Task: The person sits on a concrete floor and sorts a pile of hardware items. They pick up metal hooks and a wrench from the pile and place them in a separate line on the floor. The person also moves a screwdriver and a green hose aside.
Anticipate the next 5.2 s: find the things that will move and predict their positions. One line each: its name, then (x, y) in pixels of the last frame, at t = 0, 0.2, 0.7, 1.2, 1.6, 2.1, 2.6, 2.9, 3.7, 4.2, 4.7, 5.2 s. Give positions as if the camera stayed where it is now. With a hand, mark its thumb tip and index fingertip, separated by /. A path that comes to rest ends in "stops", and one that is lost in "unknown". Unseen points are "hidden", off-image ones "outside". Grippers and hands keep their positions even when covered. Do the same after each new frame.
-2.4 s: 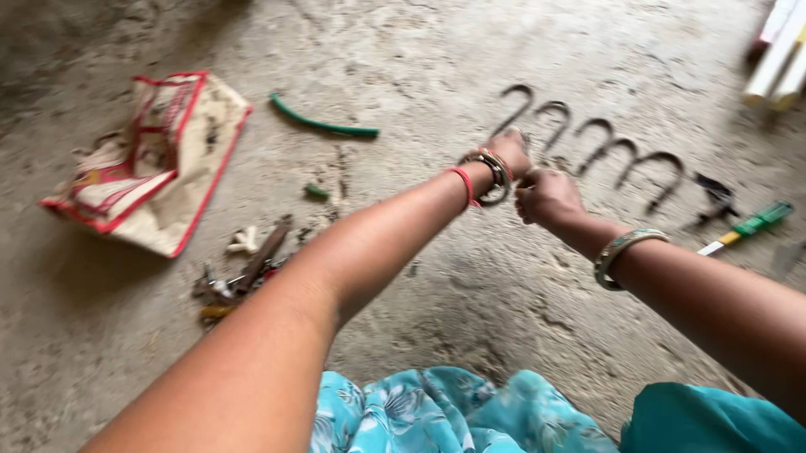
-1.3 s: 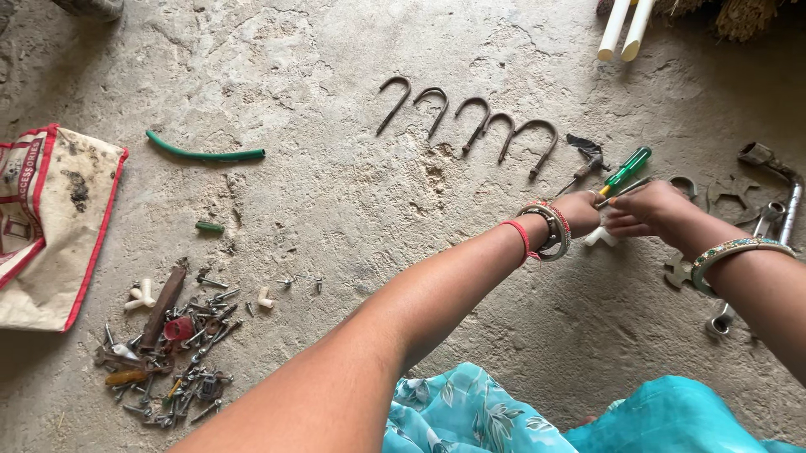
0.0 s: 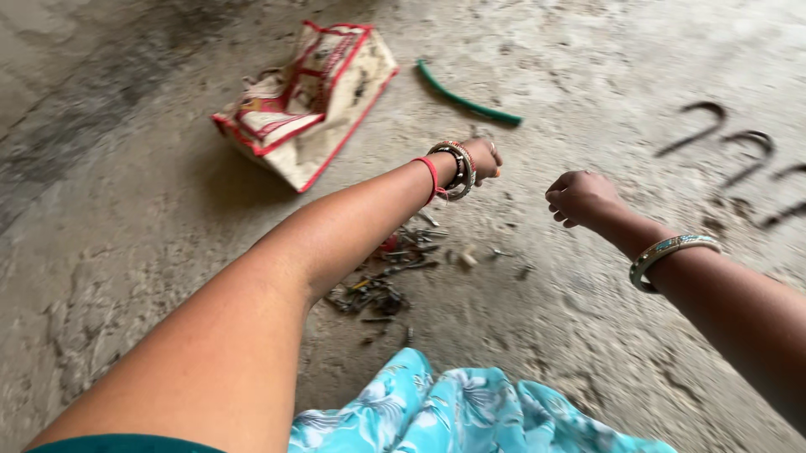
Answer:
long green hose: (463, 102) (463, 102) (463, 102) (463, 102) (463, 102) (463, 102) (463, 102) (463, 102) (463, 102) (463, 102) (463, 102) (507, 88)
rusty flat metal bar: (381, 215) (381, 215) (381, 215) (381, 215) (390, 197) (454, 179) (567, 178) (625, 156) (639, 106) (662, 94) stops
left hand: (499, 175)/(501, 167) (456, 183)/(458, 178) (384, 224)/(381, 217) (367, 200)/(367, 195) (383, 206)/(382, 199) (449, 184)/(451, 179) (556, 170)/(555, 164) (609, 180)/(595, 167) (608, 161)/(617, 127) (573, 209)/(583, 175) (512, 172)/(500, 142) (506, 165)/(507, 140)
right hand: (550, 195)/(550, 200) (492, 195)/(492, 199) (421, 213)/(423, 214) (428, 198)/(430, 199) (445, 197)/(445, 199) (457, 185)/(472, 182) (553, 185)/(570, 195) (604, 178)/(607, 199) (629, 125)/(652, 137) (598, 177)/(599, 161) (530, 162)/(532, 137) (524, 147)/(521, 134)

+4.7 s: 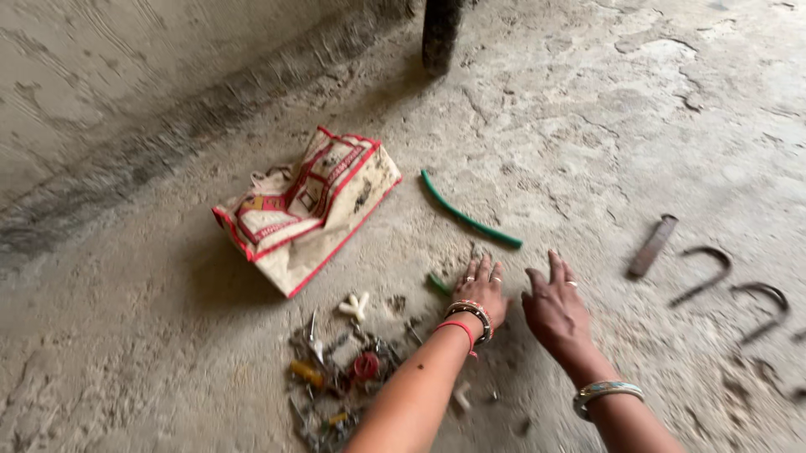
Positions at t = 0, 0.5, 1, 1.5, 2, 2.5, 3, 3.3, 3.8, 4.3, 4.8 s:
long green hose: (465, 219) (507, 216) (694, 292) outside hidden hidden hidden hidden hidden hidden hidden
left hand: (510, 299)/(499, 263) (503, 287)/(506, 259) (642, 317)/(642, 292) outside outside outside outside outside outside outside (782, 382)/(755, 351)
right hand: (530, 295)/(532, 267) (523, 276)/(521, 260) (664, 363)/(677, 340) outside outside outside outside outside outside outside outside

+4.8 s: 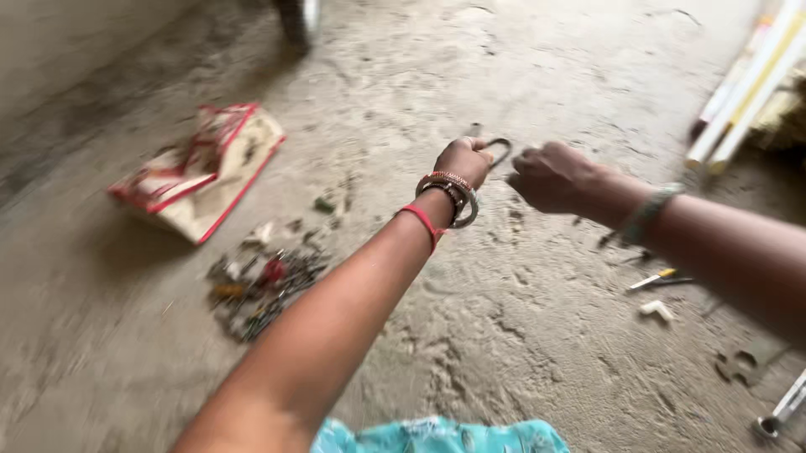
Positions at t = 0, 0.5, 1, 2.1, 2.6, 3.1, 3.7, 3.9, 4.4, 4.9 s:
small metal wrench: (228, 242) (228, 242) (228, 242) (228, 242) (228, 242) (228, 242) (243, 201) (248, 185) (390, 170) (483, 167)
left hand: (493, 150)/(486, 143) (380, 112)/(376, 117) (323, 140)/(306, 141) (249, 170)/(242, 180) (241, 225)/(240, 230) (226, 232)/(223, 241) (216, 219)/(218, 223) (273, 197)/(274, 196) (395, 201)/(397, 195) (456, 209)/(454, 194)
right hand: (520, 181)/(531, 180) (525, 240)/(529, 223) (519, 282)/(507, 236) (303, 284)/(306, 257) (307, 252)/(318, 243) (234, 238)/(252, 245) (293, 227)/(292, 229) (319, 213)/(317, 216) (403, 181)/(399, 187) (476, 172)/(480, 179)

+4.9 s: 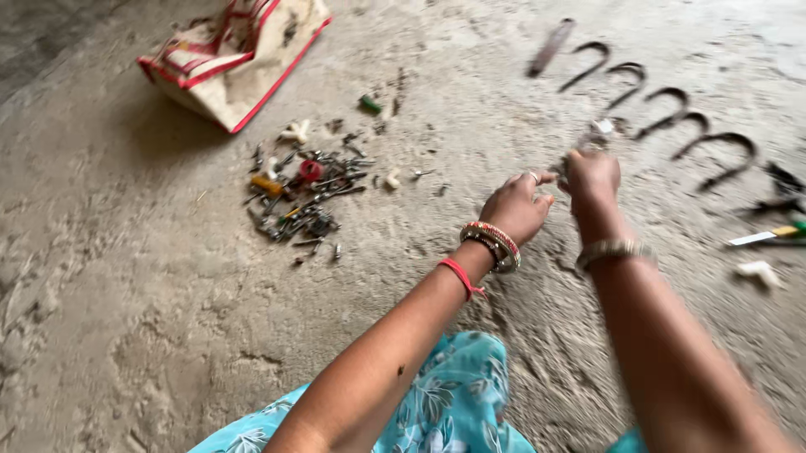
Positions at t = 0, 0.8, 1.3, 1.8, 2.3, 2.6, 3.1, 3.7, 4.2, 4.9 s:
small metal wrench: (586, 145) outside (791, 349) stops
small metal drill bit: hidden hidden hidden hidden hidden hidden hidden (330, 235) (356, 218) (610, 216)
left hand: (551, 196)/(548, 176) (796, 351)/(805, 322) (762, 352)/(766, 330) (658, 293)/(662, 275) (396, 250)/(401, 229) (314, 237)/(307, 213) (314, 251)/(314, 239) (318, 232)/(325, 205) (346, 214)/(346, 211) (614, 206)/(593, 207)
right hand: (569, 149)/(571, 156) outside (781, 363)/(790, 352) outside (548, 251)/(553, 224) (396, 257)/(401, 242) (339, 241)/(349, 247) (334, 240)/(335, 231) (368, 226)/(372, 222) (616, 231)/(611, 218)

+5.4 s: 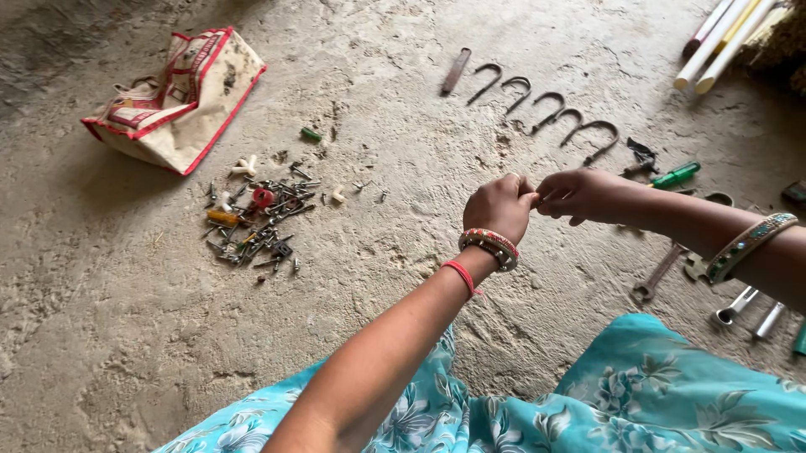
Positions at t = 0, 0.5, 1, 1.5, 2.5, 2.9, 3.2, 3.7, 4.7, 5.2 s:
small metal drill bit: (535, 199) (553, 199) (598, 219) (603, 267) stops
small dark metal bit: hidden hidden hidden (299, 214) (299, 214) (299, 214) (314, 234) (453, 222) (598, 249) (619, 272)
left hand: (536, 194)/(529, 197) (550, 197)/(543, 201) (559, 225)/(564, 217) (513, 233)/(518, 225) (288, 265)/(281, 260) (302, 254)/(287, 242) (300, 251)/(291, 240) (434, 227)/(436, 229) (578, 291)/(574, 257) (553, 294)/(553, 268)
right hand: (540, 207)/(538, 204) (555, 208)/(553, 199) (602, 209)/(608, 217) (592, 230)/(603, 234) (334, 240)/(338, 239) (290, 218)/(281, 207) (305, 235)/(305, 226) (451, 217)/(450, 217) (606, 240)/(611, 243) (597, 246)/(596, 245)

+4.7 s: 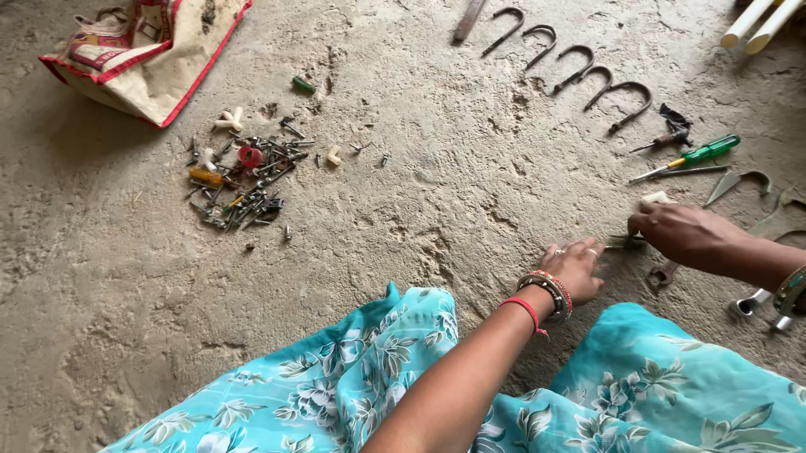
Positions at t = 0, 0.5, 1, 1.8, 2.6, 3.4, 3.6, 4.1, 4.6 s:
small dark metal bit: (630, 238) (656, 270) (656, 270) (656, 270) hidden hidden hidden hidden hidden
left hand: (601, 283)/(599, 244) (574, 289)/(576, 258) (413, 301)/(419, 283) (302, 398)/(281, 305) (214, 315)/(198, 266) (250, 233)/(245, 212) (267, 229)/(245, 200) (280, 220)/(251, 198) (283, 216)/(255, 181)
right hand: (641, 227)/(645, 231) (631, 236)/(629, 234) (592, 251)/(594, 243) outside (444, 447)/(444, 361) (261, 225)/(272, 222) (258, 216)/(274, 219) (252, 184)/(254, 176) (274, 203)/(286, 198)

